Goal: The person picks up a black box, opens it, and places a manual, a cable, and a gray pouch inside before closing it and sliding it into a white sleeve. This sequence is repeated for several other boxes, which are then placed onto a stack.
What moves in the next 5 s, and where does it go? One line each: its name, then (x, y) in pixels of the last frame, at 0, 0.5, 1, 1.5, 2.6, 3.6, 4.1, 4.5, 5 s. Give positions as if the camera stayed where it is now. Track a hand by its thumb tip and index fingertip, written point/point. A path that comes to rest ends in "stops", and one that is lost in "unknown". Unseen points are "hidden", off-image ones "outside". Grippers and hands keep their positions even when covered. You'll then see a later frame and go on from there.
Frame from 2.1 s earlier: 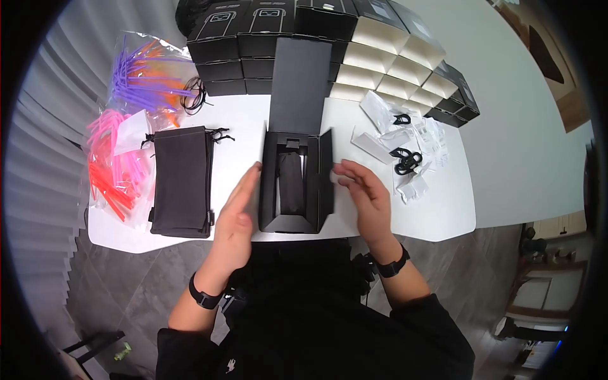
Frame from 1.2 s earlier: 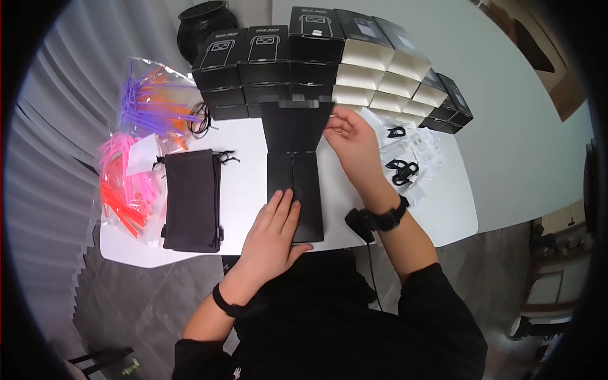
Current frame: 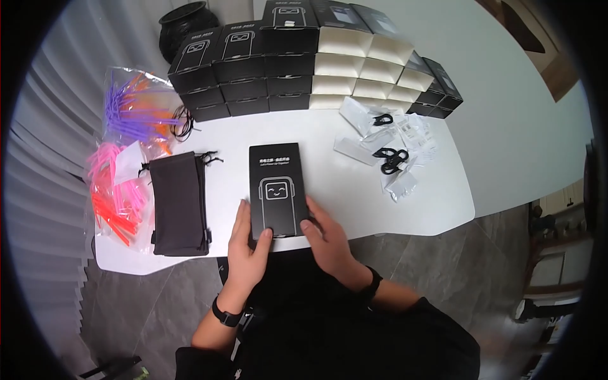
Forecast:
black box with robot drawing: (277, 190) (273, 167) (327, 138) (315, 166) (307, 180) (273, 204) (262, 228) hidden hidden
printed box sleeve with white interior: (385, 32) (385, 32) (383, 31) (405, 34) (417, 45) (335, 102) (278, 150) (261, 176) (300, 175)
left hand: (266, 230)/(246, 203) (250, 218)/(234, 182) (288, 193)/(275, 149) (280, 218)/(271, 174) (270, 239)/(258, 188) (228, 253)/(229, 204) (257, 261)/(226, 193) (259, 239)/(222, 195) (304, 258)/(259, 182)
right hand: (302, 226)/(308, 198) (326, 203)/(324, 176) (412, 55)/(419, 56) (428, 62)/(431, 68) (435, 67)/(418, 62) (333, 156)/(332, 130) (290, 205)/(286, 171) (278, 229)/(271, 195) (345, 228)/(339, 162)

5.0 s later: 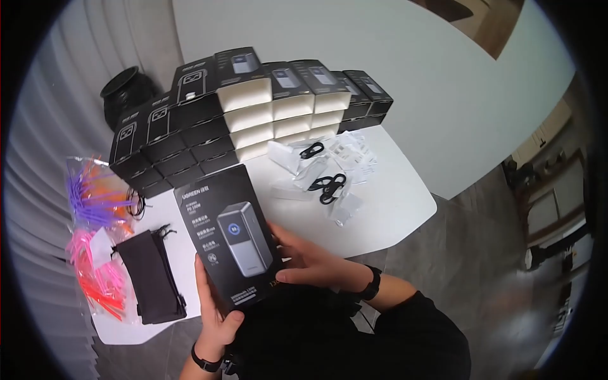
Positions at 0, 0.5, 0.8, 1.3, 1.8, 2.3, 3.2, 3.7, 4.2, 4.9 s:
printed box sleeve with white interior: (230, 237) (384, 87) (365, 76) (344, 78) (350, 76) stops
black box with robot drawing: (195, 87) (195, 87) (195, 87) (195, 87) (195, 87) (195, 87) (190, 96) (196, 198) (231, 245) (230, 246)
left hand: (242, 312)/(195, 255) (293, 229)/(274, 185) (282, 241)/(284, 221) (253, 250)/(257, 242) (243, 242)/(248, 234) (161, 140)/(153, 119) (164, 112)/(164, 112) (194, 259)/(174, 236) (231, 294)/(213, 274) (214, 241)/(202, 218)
right hand: (277, 277)/(259, 218) (433, 115)/(417, 99) (394, 78)/(384, 81) (375, 77)/(367, 83) (379, 71)/(372, 68) (230, 118)/(229, 101) (206, 132)/(221, 94) (239, 268)/(239, 221) (269, 300)/(268, 264) (234, 218)/(221, 184)

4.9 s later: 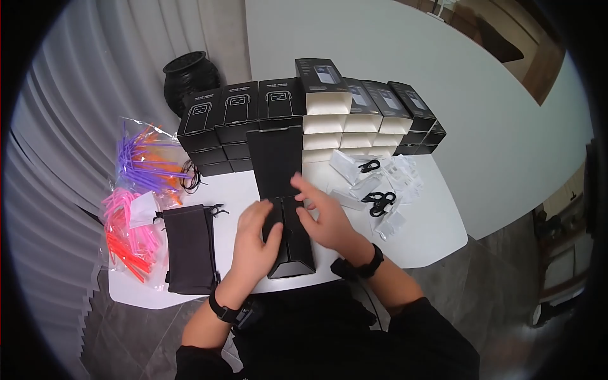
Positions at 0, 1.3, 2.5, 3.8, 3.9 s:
white paper manual: hidden hidden (390, 170) (288, 216) (288, 217)
left hand: (276, 226)/(270, 203) (246, 257)/(241, 243) (366, 260)/(373, 249) (288, 246)/(289, 230) (286, 248)/(287, 232)
right hand: (301, 209)/(297, 176) (335, 250)/(334, 236) (387, 173)/(398, 167) (296, 225)/(298, 218) (293, 228)/(298, 216)

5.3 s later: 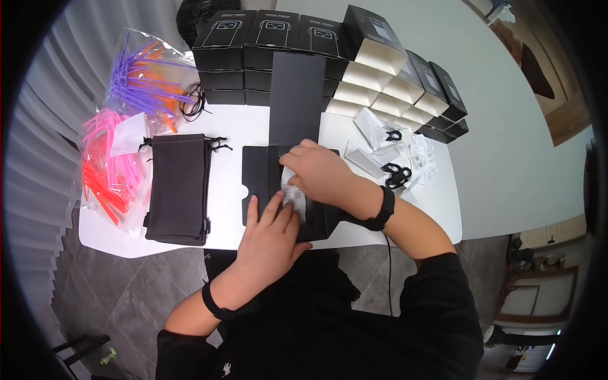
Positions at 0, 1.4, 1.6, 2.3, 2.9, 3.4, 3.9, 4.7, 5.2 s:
black box with robot drawing: (291, 193) (308, 192) stops
white paper manual: (294, 193) (380, 187) stops
gray drawstring pouch: (179, 188) (182, 191) (180, 188) (294, 197) (294, 202) (291, 198) (291, 203) (257, 187) (252, 181)
coiled black cable: (392, 136) (392, 136) (392, 136) (392, 136) (391, 135) (392, 137) (336, 185) hidden hidden
left hand: (304, 246)/(296, 218) (173, 143)/(175, 141) (172, 139)/(174, 135) (293, 193)/(306, 187) (288, 198)/(300, 186) (280, 198)/(297, 186) (277, 194)/(298, 180) (222, 185)/(236, 167) (240, 62)/(264, 22)
right hand: (291, 181)/(288, 170) (206, 166)/(200, 142) (215, 147)/(199, 128) (329, 223)/(322, 209) (401, 137)/(395, 134) (403, 141)/(402, 134) (342, 193)/(343, 179) (266, 233)/(267, 158) (251, 211)/(233, 177)

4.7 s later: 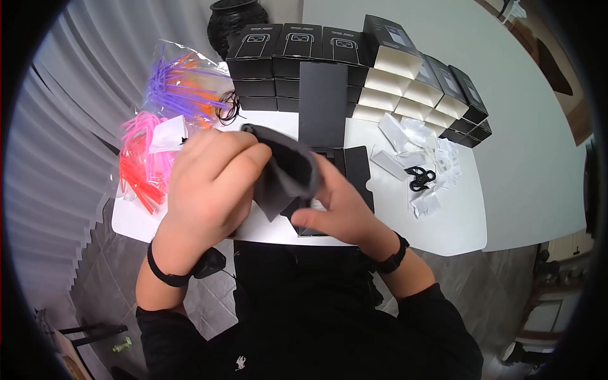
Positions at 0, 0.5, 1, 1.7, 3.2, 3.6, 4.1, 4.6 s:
gray drawstring pouch: (283, 176) (275, 165) (297, 195) (309, 208) (301, 198) (299, 204) (295, 203) (312, 199)
left hand: (252, 168)/(263, 151) (264, 70)/(278, 40) (234, 180)/(273, 192) (275, 223)/(292, 217) (261, 209)/(252, 208) (253, 175)/(262, 180) (282, 211)/(289, 200) (296, 212)/(302, 195)
right hand: (289, 216)/(292, 152) (275, 192)/(263, 166) (312, 167)/(298, 174) (329, 176)/(328, 193) (333, 196)/(338, 150) (321, 196)/(310, 165) (315, 213)/(309, 201) (335, 195)/(326, 196)

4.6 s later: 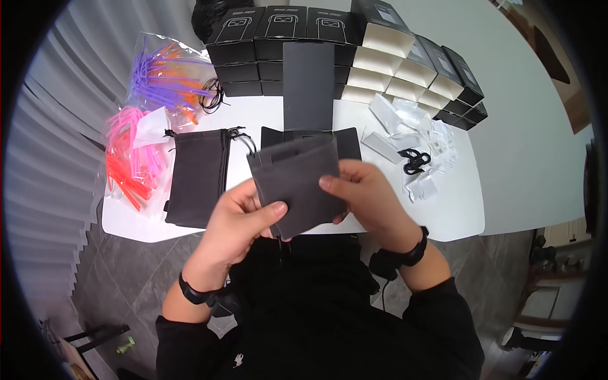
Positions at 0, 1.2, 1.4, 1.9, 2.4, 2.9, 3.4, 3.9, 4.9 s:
black box with robot drawing: (309, 141) (309, 141) (309, 141) (305, 172) (307, 173) (303, 172) (305, 174) (313, 171) (315, 165)
gray drawstring pouch: (297, 185) (316, 170) (315, 176) (303, 175) (302, 170) (298, 179) (304, 179) (304, 179) hidden
left hand: (280, 200)/(287, 182) (308, 216)/(305, 184) (301, 226)/(300, 204) (320, 229)/(312, 201) (313, 223)/(308, 196) (263, 200)/(254, 177) (264, 196)/(248, 165) (264, 192)/(281, 153) (318, 218)/(316, 170)
right hand: (323, 180)/(313, 181) (318, 158)/(303, 143) (315, 167)/(301, 154) (310, 174)/(311, 169) (320, 185)/(313, 183) (313, 184)/(311, 181) (319, 160)/(312, 153) (354, 187)/(345, 165) (344, 123)/(341, 102)

